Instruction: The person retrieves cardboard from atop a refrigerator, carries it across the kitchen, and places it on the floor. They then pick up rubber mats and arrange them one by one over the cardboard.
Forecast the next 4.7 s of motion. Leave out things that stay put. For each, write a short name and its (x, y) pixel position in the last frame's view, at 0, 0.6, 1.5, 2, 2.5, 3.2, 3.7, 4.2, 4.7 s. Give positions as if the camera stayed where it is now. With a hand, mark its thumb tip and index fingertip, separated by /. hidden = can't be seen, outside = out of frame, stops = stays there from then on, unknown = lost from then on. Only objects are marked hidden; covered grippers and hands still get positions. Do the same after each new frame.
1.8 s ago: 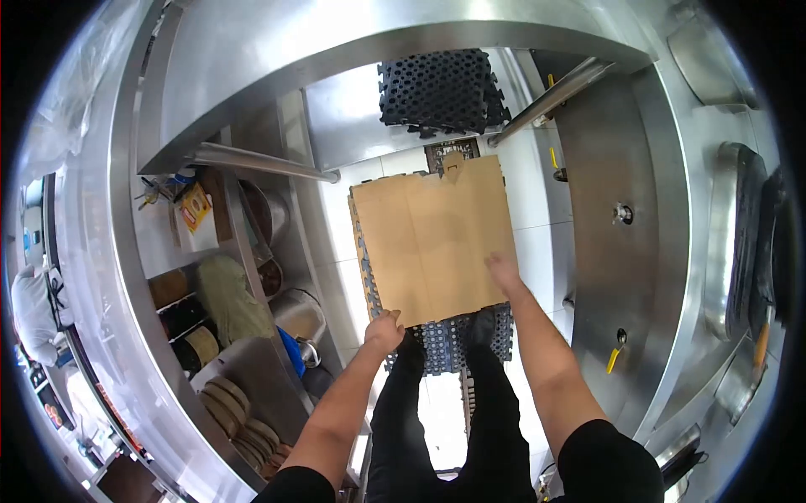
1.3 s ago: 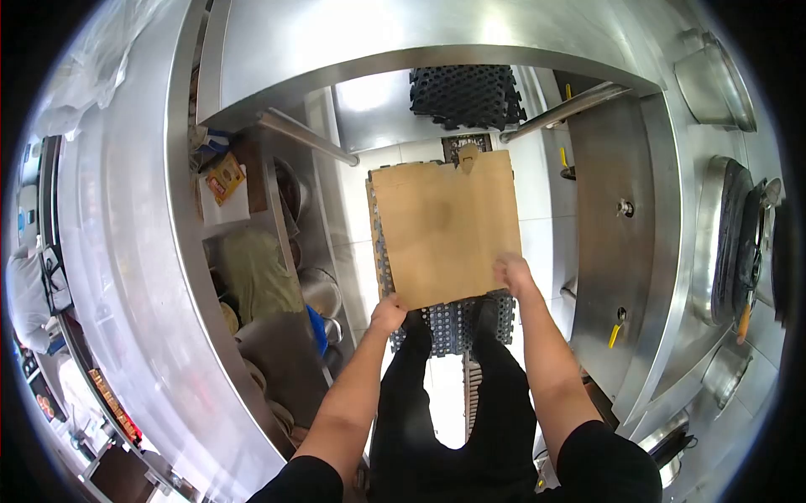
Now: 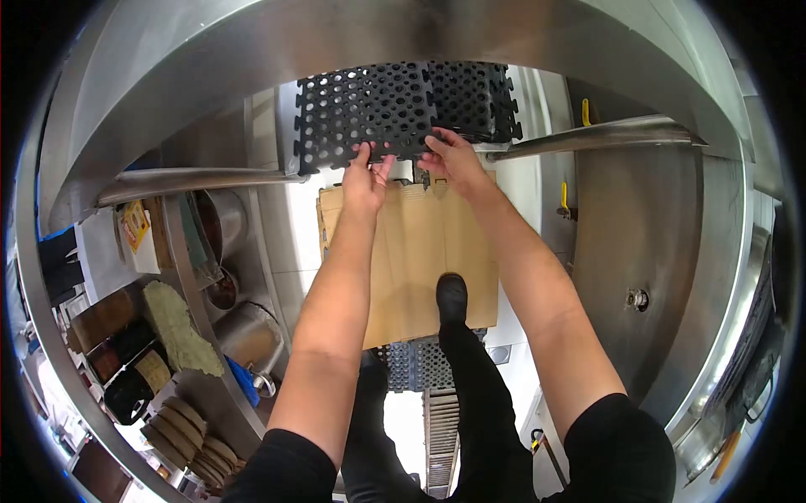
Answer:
flattened brown cardboard sheet: (413, 258) (413, 258) (415, 269) (402, 440) outside outside outside outside (129, 476)
black perforated rubber mat: (365, 113) (416, 88) stops
left hand: (363, 144)/(361, 146) (389, 141)/(392, 142) (370, 322)/(369, 320) (395, 480)/(404, 467) outside outside outside outside (144, 496)/(143, 486)
right hand: (432, 138)/(434, 132) (460, 189)/(458, 190) (472, 328)/(483, 318) (489, 468)/(484, 457) outside outside outside outside (133, 488)/(132, 485)

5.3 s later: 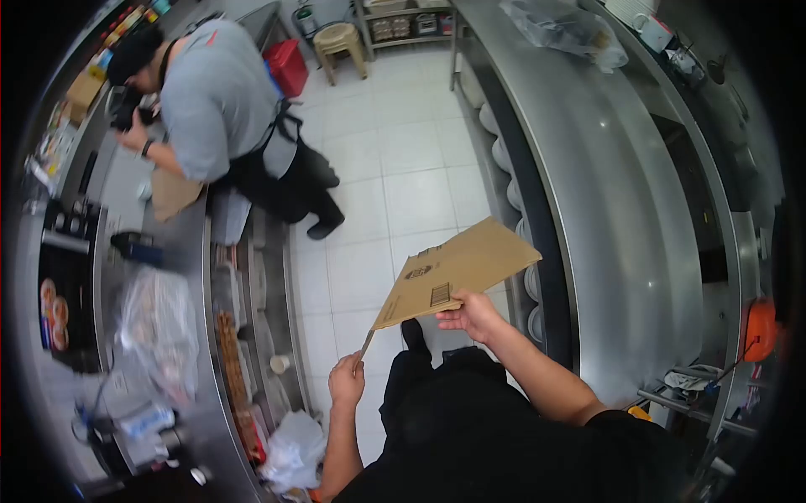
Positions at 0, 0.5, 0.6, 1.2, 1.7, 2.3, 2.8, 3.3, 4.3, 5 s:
flattened brown cardboard sheet: (441, 274) (428, 116) (390, 106) (384, 4) outside outside (545, 0) (563, 20) (589, 71) (570, 91)
left hand: (360, 363)/(356, 349) (373, 131)/(375, 125) (365, 97)/(364, 97) outside/(365, 2) outside outside outside (562, 2)/(561, 4) (579, 48)/(579, 52) (558, 67)/(555, 68)
right hand: (454, 292)/(440, 295) (424, 82)/(411, 100) (407, 47)/(399, 63) (453, 4)/(455, 8) outside outside outside outside (567, 46)/(560, 48) (550, 78)/(546, 77)

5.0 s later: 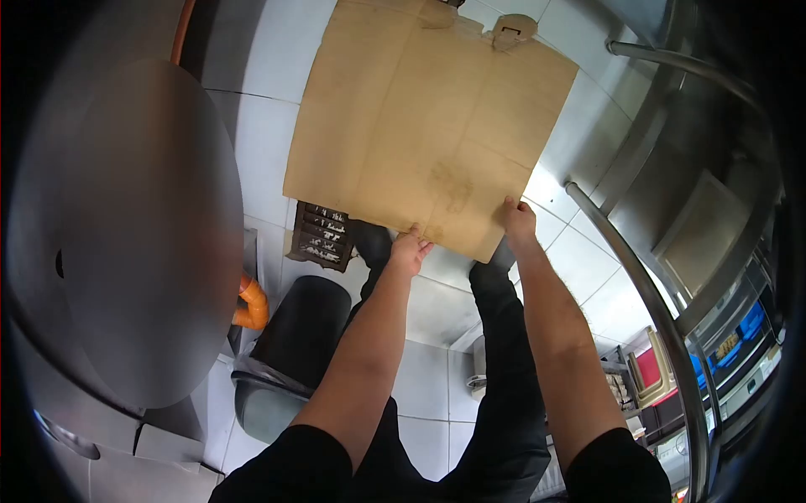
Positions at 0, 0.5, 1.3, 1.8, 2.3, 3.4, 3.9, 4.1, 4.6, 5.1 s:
flattened brown cardboard sheet: (422, 126) (420, 87) stops
left hand: (416, 223)/(418, 222) (401, 283)/(390, 274) (344, 210)/(341, 201) (404, 99)/(402, 99) (314, 35)/(335, 32) (367, 73)/(364, 71) (428, 99)/(426, 103) (408, 98)/(410, 105) (401, 53)/(411, 51) (464, 61)/(442, 48)
right hand: (506, 196)/(503, 202) (548, 221)/(554, 218) (640, 35)/(627, 47) unknown

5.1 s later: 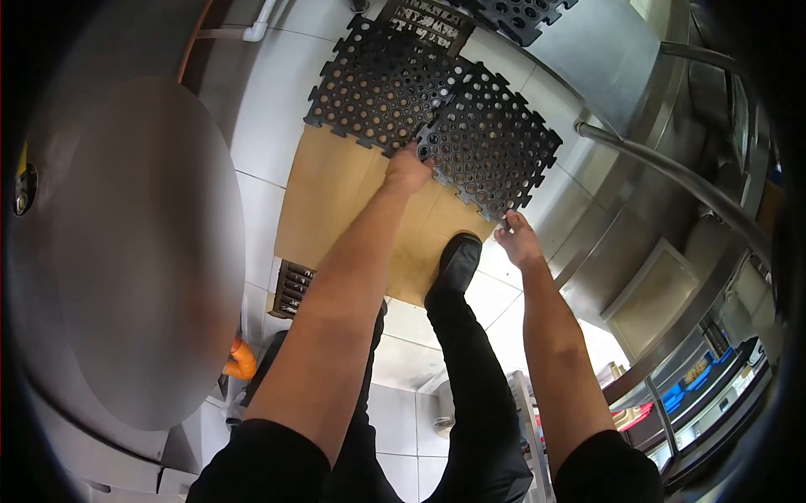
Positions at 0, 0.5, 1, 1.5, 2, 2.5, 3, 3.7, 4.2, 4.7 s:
black perforated rubber mat: (523, 13) (523, 13) (523, 13) (523, 13) (523, 13) (523, 13) outside outside (321, 237) (335, 201)
left hand: (433, 162)/(414, 143) (433, 193)/(413, 161) (428, 196)/(415, 161) (413, 198)/(418, 161) (404, 193)/(417, 164) (399, 204)/(396, 176) (360, 274)/(351, 259) (376, 253)/(376, 232) (279, 268)/(294, 253) (297, 227)/(308, 220)
right hand: (509, 211)/(505, 213) (516, 210)/(511, 213) (519, 209)/(530, 213) (432, 158)/(443, 122) (454, 113)/(471, 77) (514, 70)/(507, 76) (519, 20)/(525, 37) (544, 77)/(552, 84) (371, 304)/(374, 291) (371, 254)/(377, 246)

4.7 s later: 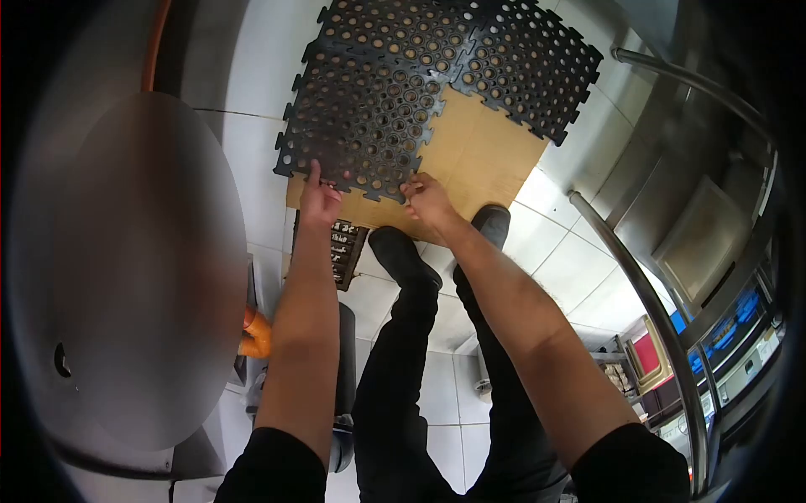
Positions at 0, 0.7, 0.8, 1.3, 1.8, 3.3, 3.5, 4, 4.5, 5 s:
black perforated rubber mat: hidden hidden hidden hidden hidden hidden hidden (590, 118) (501, 184) (485, 175)
left hand: (314, 160)/(326, 154) (315, 159)/(327, 155) (315, 158)/(326, 154) (314, 159)/(327, 159) (362, 125)/(346, 108) (376, 250)/(354, 229) (384, 265)/(364, 248) (354, 234)/(391, 210) (414, 204)/(407, 174) (407, 196)/(398, 176)
right hand: (407, 185)/(413, 177) (408, 117)/(407, 71) (408, 121)/(407, 73) (410, 126)/(407, 73) (426, 122)/(432, 75) outside outside (626, 234)/(623, 227) (530, 249)/(527, 248) (506, 232)/(503, 232)

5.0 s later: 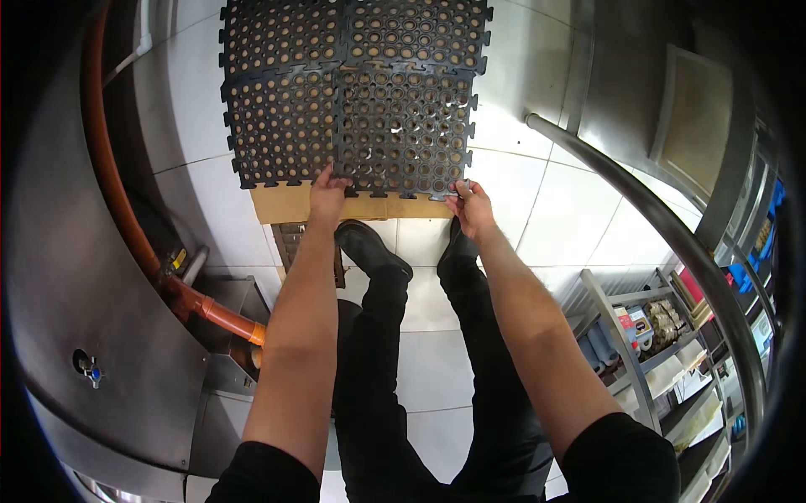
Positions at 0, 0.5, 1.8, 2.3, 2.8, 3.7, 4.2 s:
black perforated rubber mat: (405, 131) (410, 130) (404, 122) (403, 115) (396, 114) (389, 115) (369, 128)
left hand: (344, 179)/(334, 164) (349, 178)/(339, 160) (348, 175)/(330, 164) (368, 162)/(344, 127) (359, 171)/(333, 138) (346, 197)/(327, 166) (307, 309)/(294, 288)
right hand: (459, 180)/(458, 182) (462, 180)/(459, 183) (453, 162)/(472, 150) (353, 114)/(342, 79) (351, 112)/(341, 79) (368, 156)/(356, 118) (420, 0)/(434, 12)

